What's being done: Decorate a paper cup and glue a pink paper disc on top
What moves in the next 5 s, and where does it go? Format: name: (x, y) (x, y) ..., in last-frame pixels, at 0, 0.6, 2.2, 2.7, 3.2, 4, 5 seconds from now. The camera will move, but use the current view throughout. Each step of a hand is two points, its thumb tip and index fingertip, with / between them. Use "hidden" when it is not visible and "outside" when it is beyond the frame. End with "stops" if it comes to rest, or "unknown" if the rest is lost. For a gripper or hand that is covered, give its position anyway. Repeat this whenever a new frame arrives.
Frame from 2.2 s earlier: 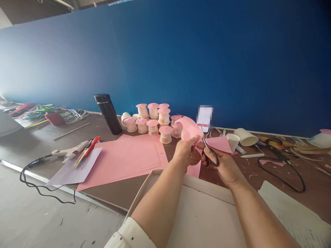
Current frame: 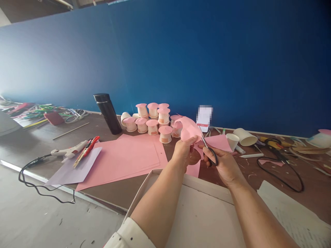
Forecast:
right hand: (203, 147)/(197, 149) (203, 147)/(198, 148) (198, 149)/(196, 153) (198, 148)/(200, 158) (199, 148)/(199, 157) stops

